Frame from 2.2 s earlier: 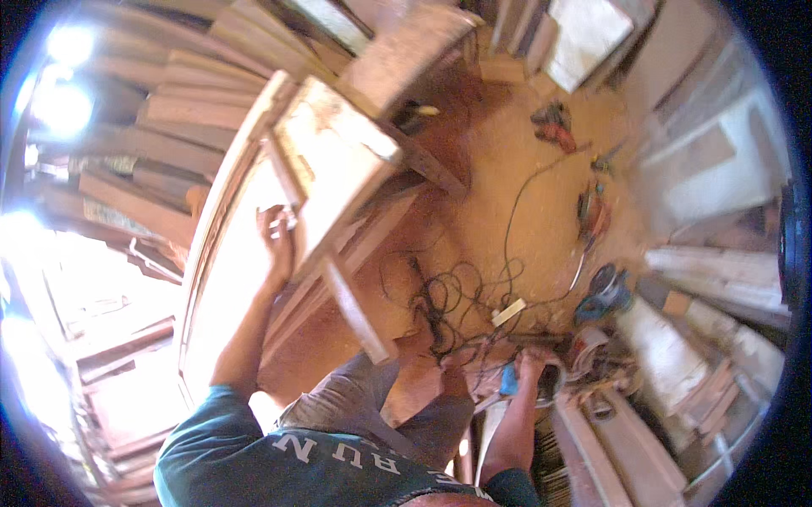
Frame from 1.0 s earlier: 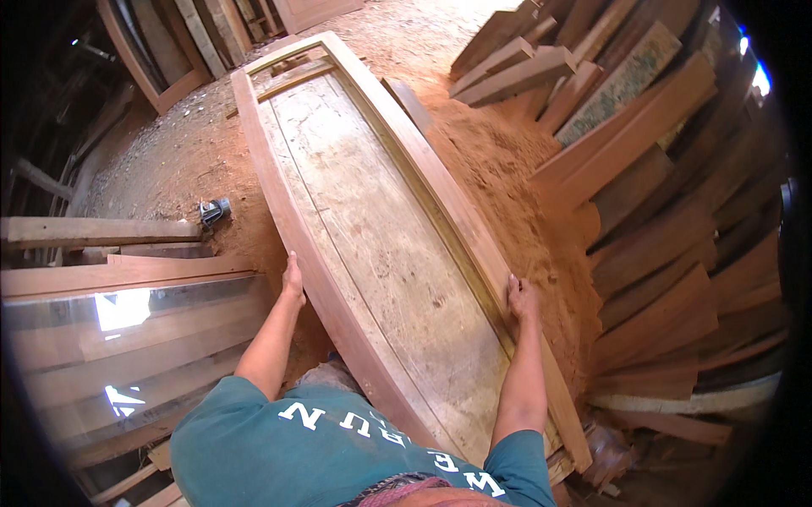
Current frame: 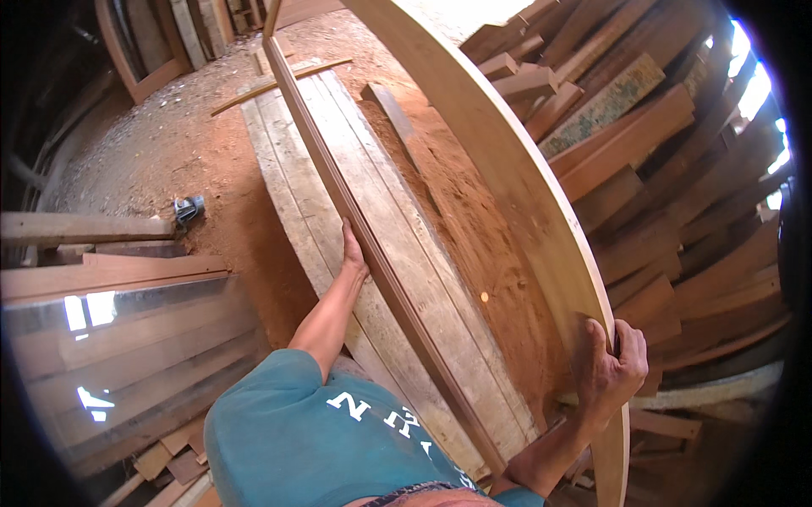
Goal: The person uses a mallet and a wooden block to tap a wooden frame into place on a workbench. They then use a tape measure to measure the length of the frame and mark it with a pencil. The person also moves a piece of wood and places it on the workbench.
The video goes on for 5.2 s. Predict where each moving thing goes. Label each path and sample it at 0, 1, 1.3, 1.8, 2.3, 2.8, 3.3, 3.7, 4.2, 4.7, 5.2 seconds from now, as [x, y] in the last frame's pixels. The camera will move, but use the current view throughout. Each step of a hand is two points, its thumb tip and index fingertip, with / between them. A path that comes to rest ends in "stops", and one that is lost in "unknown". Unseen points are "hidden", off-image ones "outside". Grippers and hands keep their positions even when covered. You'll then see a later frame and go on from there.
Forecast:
long wooden frame: [438, 222] [394, 309] [331, 326] [304, 269] [337, 246] [368, 233] [360, 234] [426, 302] stops
left hand: [344, 218]/[368, 214] [223, 161]/[276, 149] [193, 235]/[213, 220] [216, 294]/[228, 293] [241, 281]/[252, 281] [291, 263]/[301, 264] [285, 266]/[284, 271] [268, 185]/[282, 167] [425, 395]/[439, 392] [397, 457]/[409, 457] [434, 490]/[444, 489]
right hand: [591, 323]/[614, 327] [415, 434]/[456, 447] [364, 475]/[394, 461] [383, 313]/[413, 287] [411, 301]/[438, 274] [453, 279]/[476, 255] [458, 273]/[486, 253] [512, 435]/[548, 416] unknown

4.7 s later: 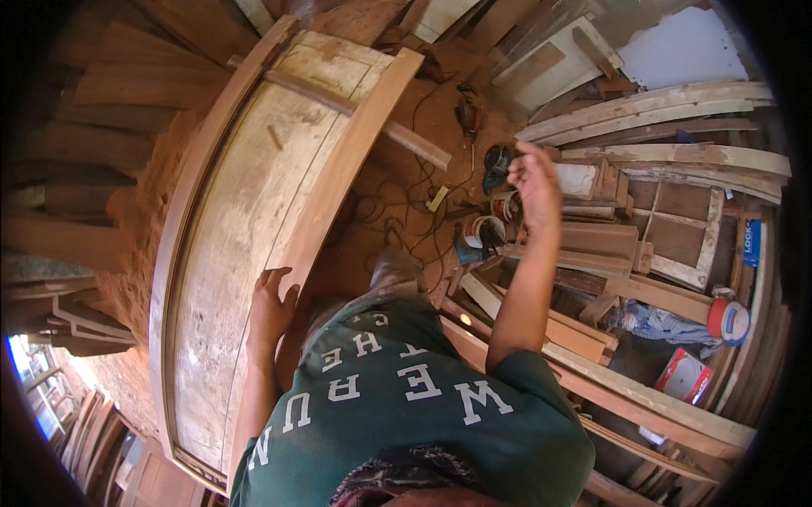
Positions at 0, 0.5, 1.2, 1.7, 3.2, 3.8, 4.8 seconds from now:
yellow and black tape measure: hidden hidden hidden hidden [392, 256] [322, 224] [257, 343]
left hand: [293, 287]/[288, 271] [340, 188]/[334, 173] [312, 136]/[291, 146] [286, 172]/[257, 173] [387, 264]/[373, 257] [249, 446]/[245, 437] [240, 426]/[246, 426]
right hand: [529, 167]/[516, 161] [475, 239]/[474, 237] [460, 134]/[463, 122] [459, 85]/[465, 78] [403, 263]/[364, 254] [349, 210]/[330, 210] [265, 343]/[254, 339]

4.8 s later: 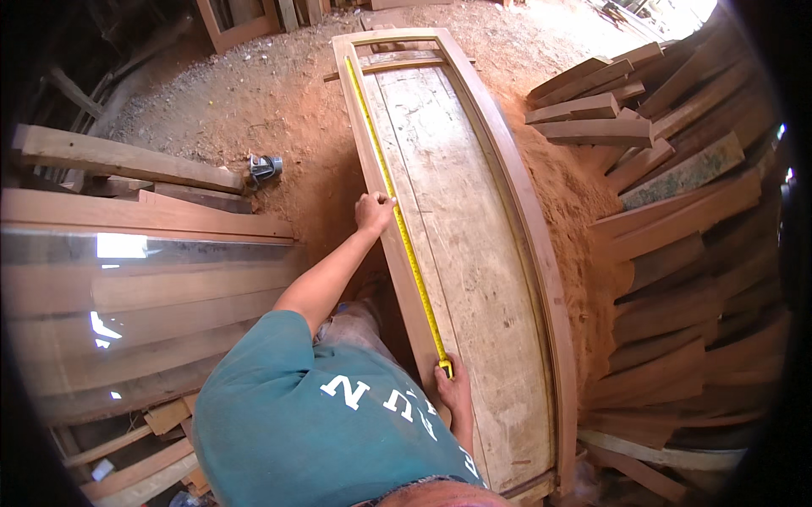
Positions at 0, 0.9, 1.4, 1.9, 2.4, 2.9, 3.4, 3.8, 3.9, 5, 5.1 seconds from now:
yellow and black tape measure: [445, 369] [428, 327] [428, 327] [427, 326] [435, 358] [438, 369] [439, 367] [439, 368] [442, 365] [424, 363] [420, 355]
left hand: [394, 200]/[387, 202] [389, 169]/[357, 161] [406, 228]/[373, 218] [407, 234]/[376, 225] [403, 218]/[375, 214] [409, 223]/[377, 216] [412, 230]/[382, 222] [414, 241]/[384, 233] [414, 241]/[385, 233] [400, 240]/[371, 231] [398, 230]/[386, 230]
right hand: [438, 368]/[448, 355] [422, 332]/[433, 321] [420, 329]/[432, 318] [419, 325]/[433, 314] [425, 357]/[440, 343] [430, 367]/[443, 356] [430, 366]/[443, 355] [430, 367]/[444, 355] [433, 365]/[446, 354] [420, 364]/[438, 353] [420, 367]/[439, 357]

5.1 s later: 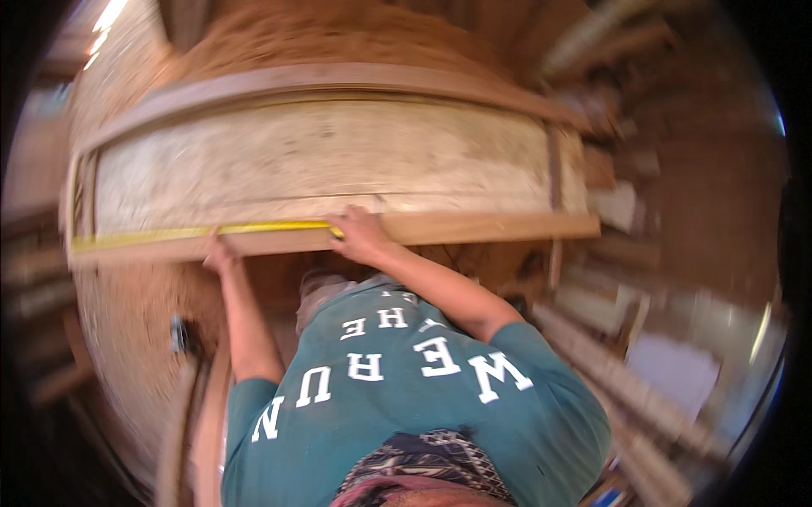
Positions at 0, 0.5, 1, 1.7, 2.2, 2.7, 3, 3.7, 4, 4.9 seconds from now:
yellow and black tape measure: [337, 231] [465, 221] [579, 216] [577, 210] [574, 211] [575, 207] [573, 204] [576, 207] [577, 219] [576, 219]
left hand: [216, 226]/[218, 236] [194, 223]/[200, 221] [186, 230]/[193, 228] [184, 229]/[190, 229] [184, 227]/[193, 225] [183, 227]/[190, 227] [179, 226]/[186, 226] [207, 233]/[203, 246] [215, 221]/[211, 243] [210, 218]/[203, 254]
right hand: [337, 240]/[332, 217] [465, 224]/[464, 203] [568, 219]/[574, 209] [568, 213]/[573, 208] [568, 213]/[573, 209] [567, 210]/[572, 205] [566, 208]/[570, 203] [573, 207]/[581, 206] [561, 207]/[569, 204] [555, 200]/[563, 196]

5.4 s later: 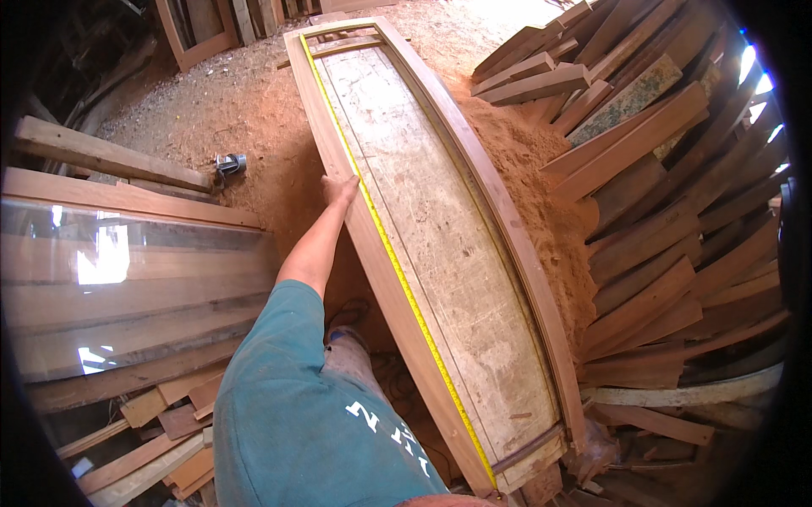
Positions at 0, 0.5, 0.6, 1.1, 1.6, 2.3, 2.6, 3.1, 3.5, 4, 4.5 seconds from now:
yellow and black tape measure: [497, 493] [500, 495] [499, 494] [500, 495] [503, 505] [466, 445] [438, 417] [437, 421] [433, 424] [433, 426] [408, 337]
left hand: [356, 178]/[325, 178] [365, 191]/[376, 179] [360, 196]/[372, 190] [387, 191]/[377, 177] [392, 179]/[377, 175] [367, 187]/[362, 183] [372, 213]/[377, 214] [352, 194]/[355, 193] [359, 193]/[353, 202] [351, 169]/[350, 177] [350, 177]/[344, 182]
right hand: [493, 475]/[500, 479] [491, 482]/[498, 486] [491, 483]/[498, 487] [495, 489]/[498, 493] [496, 495]/[503, 496] [457, 444]/[465, 435] [435, 417]/[435, 409] [430, 420]/[434, 409] [428, 421]/[433, 412] [429, 423]/[434, 414] [403, 333]/[409, 327]

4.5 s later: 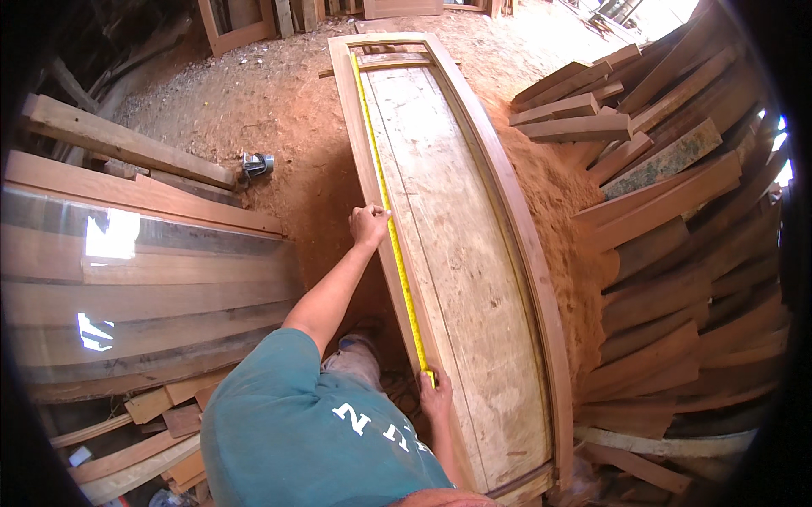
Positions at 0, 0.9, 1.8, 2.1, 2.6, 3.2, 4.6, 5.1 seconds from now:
yellow and black tape measure: [429, 379] [426, 347] [428, 346] [427, 345] [424, 344] [436, 437] outside outside
left hand: [391, 212]/[384, 215] [389, 201]/[383, 205] [392, 205]/[361, 200] [393, 204]/[363, 201] [389, 202]/[362, 199] [370, 168]/[368, 174] [378, 191]/[355, 189] [385, 193]/[357, 190]
right hand: [425, 375]/[431, 369] [422, 342]/[428, 336] [421, 340]/[429, 335] [422, 340]/[430, 335] [416, 339]/[424, 334] [445, 442]/[456, 437] outside outside

